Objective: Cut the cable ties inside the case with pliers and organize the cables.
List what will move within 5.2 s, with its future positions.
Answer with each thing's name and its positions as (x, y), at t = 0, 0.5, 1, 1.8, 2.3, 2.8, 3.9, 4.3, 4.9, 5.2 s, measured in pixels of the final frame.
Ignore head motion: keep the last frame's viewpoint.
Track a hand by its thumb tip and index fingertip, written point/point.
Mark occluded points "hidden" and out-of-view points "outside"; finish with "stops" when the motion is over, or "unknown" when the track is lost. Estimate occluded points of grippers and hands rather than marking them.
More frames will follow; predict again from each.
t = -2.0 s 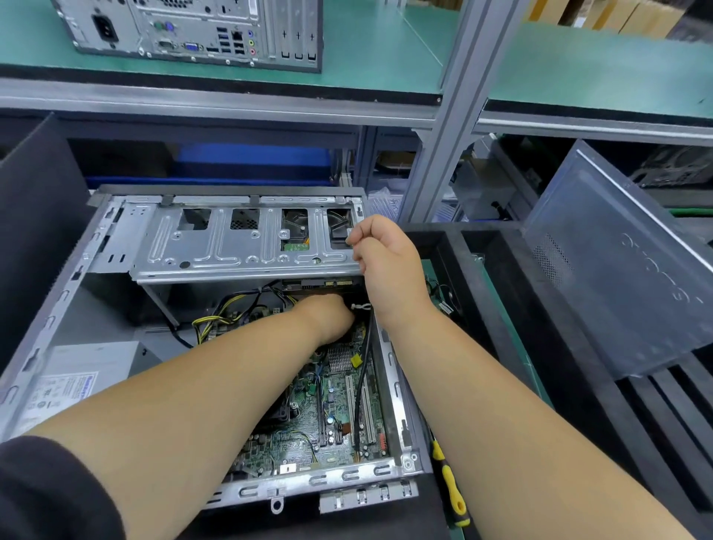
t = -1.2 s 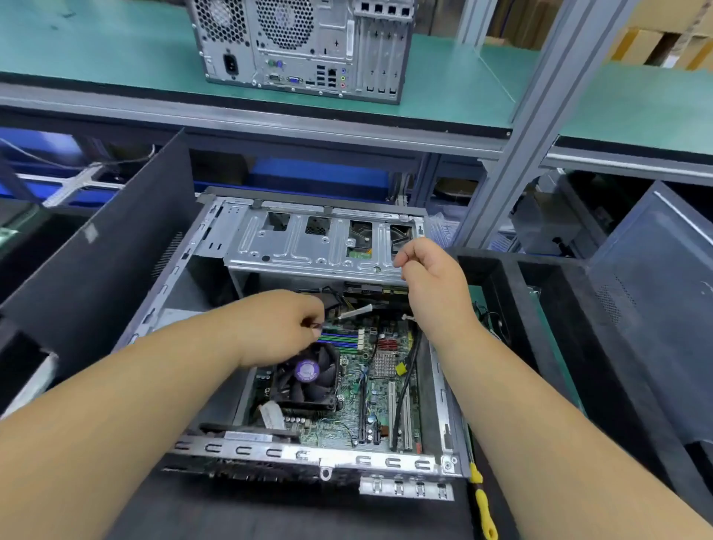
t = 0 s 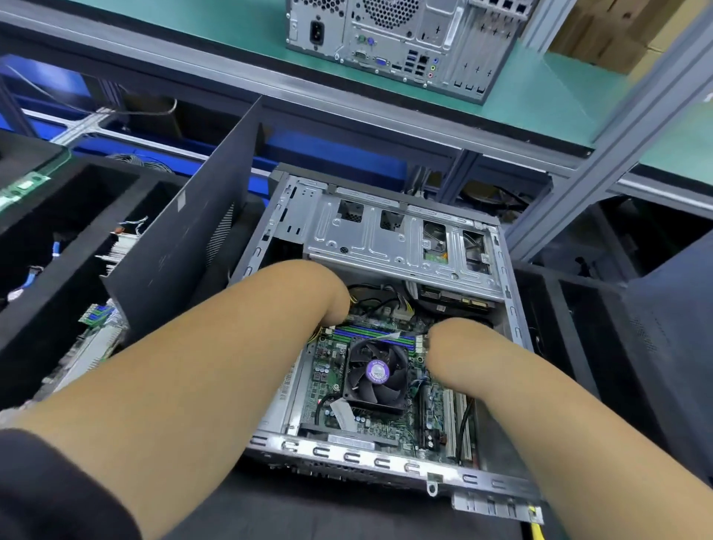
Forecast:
yellow and black power cable bundle: (350, 301) (343, 295) (344, 296) (344, 295) (343, 295) (342, 295) (328, 310) (335, 303) (331, 308) (326, 316)
left hand: (318, 308)/(313, 313) (334, 308)/(322, 313) (324, 313)/(337, 302) (333, 314)/(343, 301) unknown
right hand: (437, 347)/(436, 363) (379, 333)/(391, 334) (396, 315)/(393, 306) (379, 314)/(383, 301) (385, 305)/(384, 304) (383, 305)/(387, 308) (356, 317)/(377, 303) (362, 310)/(355, 298) (342, 315)/(339, 311) (332, 344)/(339, 349)

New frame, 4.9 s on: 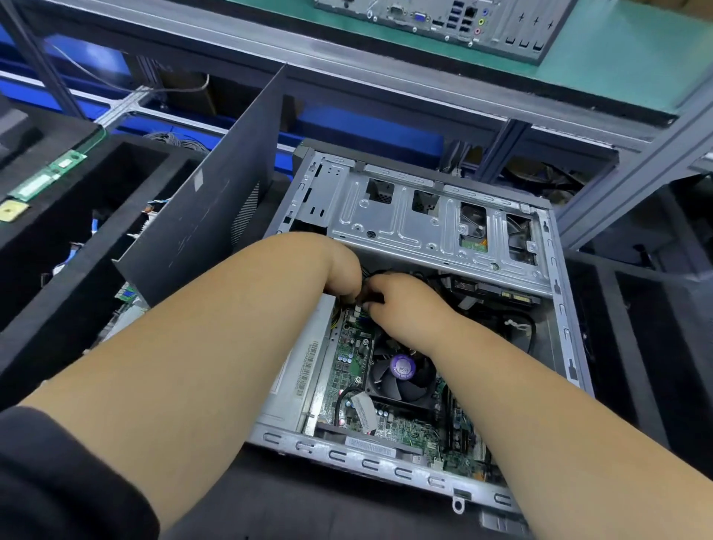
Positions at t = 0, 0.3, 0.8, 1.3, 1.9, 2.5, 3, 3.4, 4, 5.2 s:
yellow and black power cable bundle: (354, 299) (350, 308) (346, 314) (367, 287) (365, 307) (366, 314) (363, 314) (360, 315) (361, 313) (366, 308)
black cable with white label: (360, 406) (360, 406) (360, 406) (367, 416) (345, 411) hidden hidden hidden hidden (344, 381)
left hand: (347, 294)/(341, 297) (348, 308)/(345, 320) (348, 303)/(348, 310) (350, 313)/(351, 325) (364, 302)/(368, 311) (364, 291)/(376, 303) (364, 290)/(379, 298) (364, 288)/(378, 295) (365, 288)/(380, 295) (367, 289)/(368, 300)
right hand: (367, 303)/(364, 299) (356, 334)/(363, 339) (331, 407)/(337, 393) (365, 421)/(353, 418) (380, 411)/(382, 421) (376, 395)/(367, 409) (369, 392)/(363, 406) (362, 394)/(352, 402) (366, 394)/(360, 408) (423, 432)/(409, 424)

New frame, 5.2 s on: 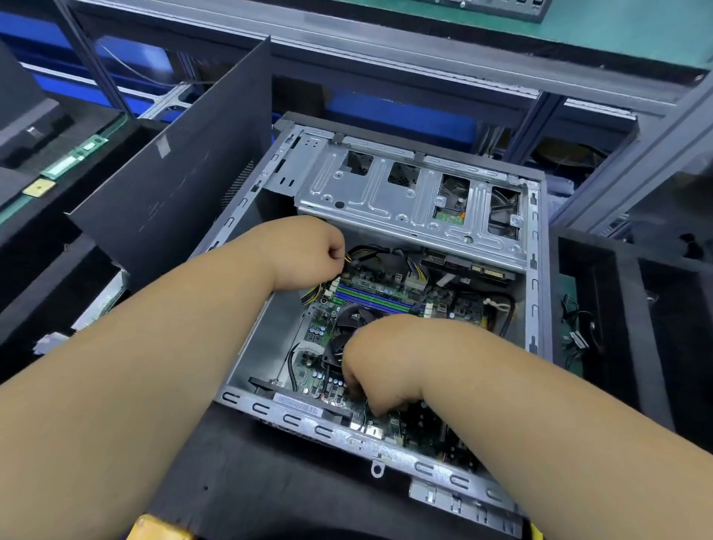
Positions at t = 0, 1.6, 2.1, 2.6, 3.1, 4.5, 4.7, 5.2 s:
yellow and black power cable bundle: (331, 278) (343, 257) (347, 254) (318, 293) (396, 269) (334, 250) (335, 257) (332, 258)
left hand: (332, 259)/(334, 272) (315, 274)/(309, 283) (315, 272)/(322, 276) (353, 284)/(357, 290) (378, 295)/(387, 290) (386, 286)/(388, 288) (398, 275)/(400, 271) (406, 269)/(399, 269)
right hand: (376, 404)/(366, 396) (432, 304)/(416, 310) (507, 315)/(466, 305) (627, 380)/(605, 363) (626, 398)/(604, 386) (439, 309)/(441, 297) (443, 295)/(443, 291) (441, 286)/(434, 284)

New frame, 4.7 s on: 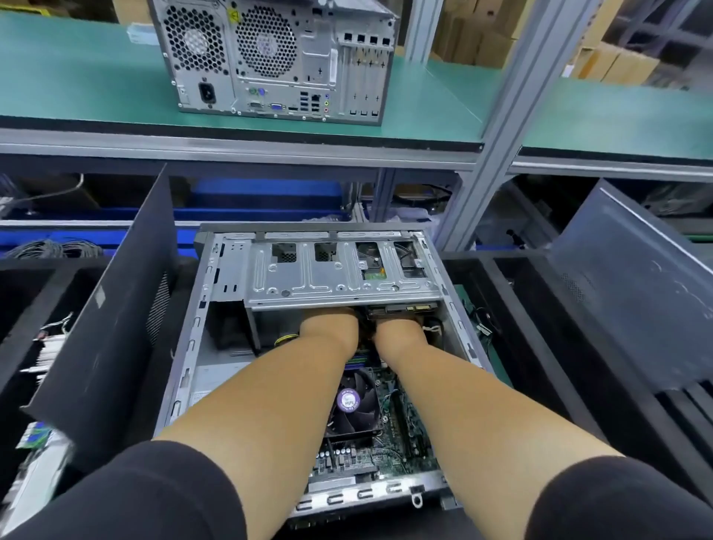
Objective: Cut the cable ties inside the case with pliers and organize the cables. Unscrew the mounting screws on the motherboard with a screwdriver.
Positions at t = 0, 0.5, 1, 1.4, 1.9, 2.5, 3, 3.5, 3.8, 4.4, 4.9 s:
yellow and black screwdriver: (524, 479) (524, 479) (524, 479) (524, 479) (524, 479) (524, 479) (524, 479) (517, 468) (588, 439) (573, 374) (429, 304)
yellow and black power cable bundle: (285, 337) (282, 339) hidden hidden hidden (259, 341) stops
left hand: (347, 333)/(346, 329) (352, 325)/(345, 327) (346, 328)/(346, 330) (286, 369)/(290, 353) (317, 352)/(313, 347) (397, 339)/(408, 337) (480, 377)/(494, 372) (473, 390)/(485, 380) (499, 376)/(499, 359) (480, 321)/(495, 354) (334, 303)/(349, 321)
right hand: (386, 335)/(383, 331) (382, 328)/(375, 329) (381, 335)/(376, 337) (346, 330)/(357, 318) (345, 347)/(347, 345) (501, 306)/(484, 322) (507, 415)/(513, 414) (488, 422)/(498, 428) (527, 362)/(523, 374) (511, 346)/(516, 361) (440, 275)/(440, 280)

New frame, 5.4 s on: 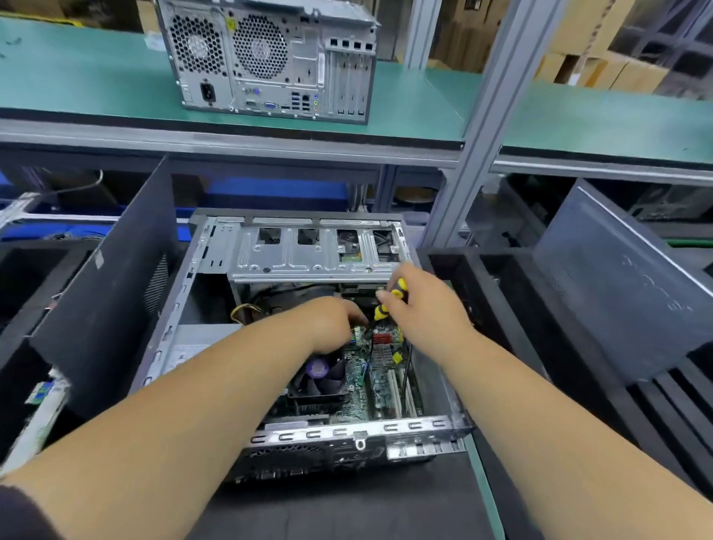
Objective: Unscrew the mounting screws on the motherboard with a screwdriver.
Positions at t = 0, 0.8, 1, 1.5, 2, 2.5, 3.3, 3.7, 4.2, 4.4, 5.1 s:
yellow and black screwdriver: (381, 312) (376, 325) (374, 325) (375, 326) (375, 327) (374, 326) (377, 311) stops
left hand: (346, 329)/(367, 319) (351, 339)/(366, 332) (352, 342)/(363, 331) (354, 343)/(362, 330) (358, 343)/(362, 331) (358, 344)/(363, 333) (374, 322)/(377, 315) (379, 327)/(381, 313) (375, 328)/(374, 318) (371, 323)/(376, 317) (376, 324)/(370, 317)
right hand: (379, 291)/(393, 292) (365, 309)/(378, 301) (366, 309)/(378, 301) (365, 311)/(376, 302) (370, 311)/(375, 303) (372, 303)/(376, 299) (375, 305)/(372, 290) (375, 306)/(378, 295) (372, 303)/(375, 296) (386, 304)/(367, 292) (369, 303)/(376, 288)

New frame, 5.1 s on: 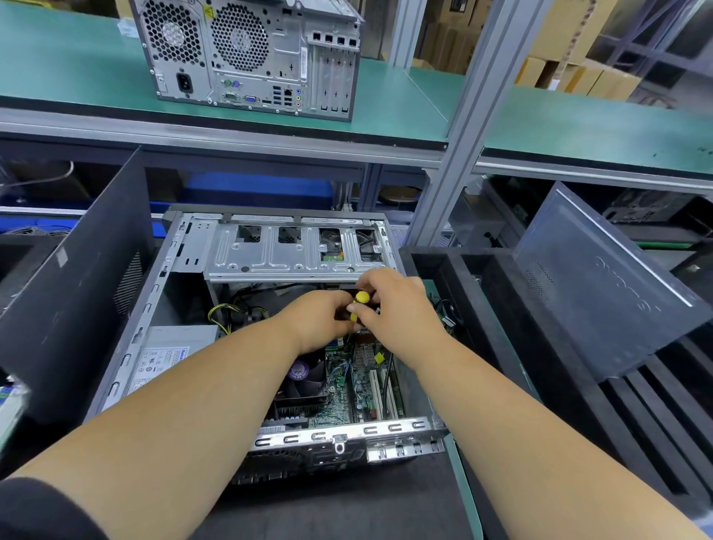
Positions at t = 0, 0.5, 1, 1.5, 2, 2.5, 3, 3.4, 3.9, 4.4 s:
left hand: (358, 325)/(352, 317) (357, 324)/(350, 318) (358, 325)/(351, 318) (352, 324)/(354, 317) (354, 323)/(352, 316) (358, 325)/(360, 308) (359, 329)/(361, 312) (356, 329)/(347, 323) (354, 324)/(350, 320) (329, 331)/(343, 322)
right hand: (351, 303)/(358, 288) (350, 303)/(357, 285) (349, 305)/(355, 285) (366, 310)/(349, 294) (368, 305)/(350, 292) (364, 306)/(351, 291) (355, 310)/(355, 295) (346, 309)/(357, 289) (353, 311)/(353, 289) (360, 302)/(357, 286)

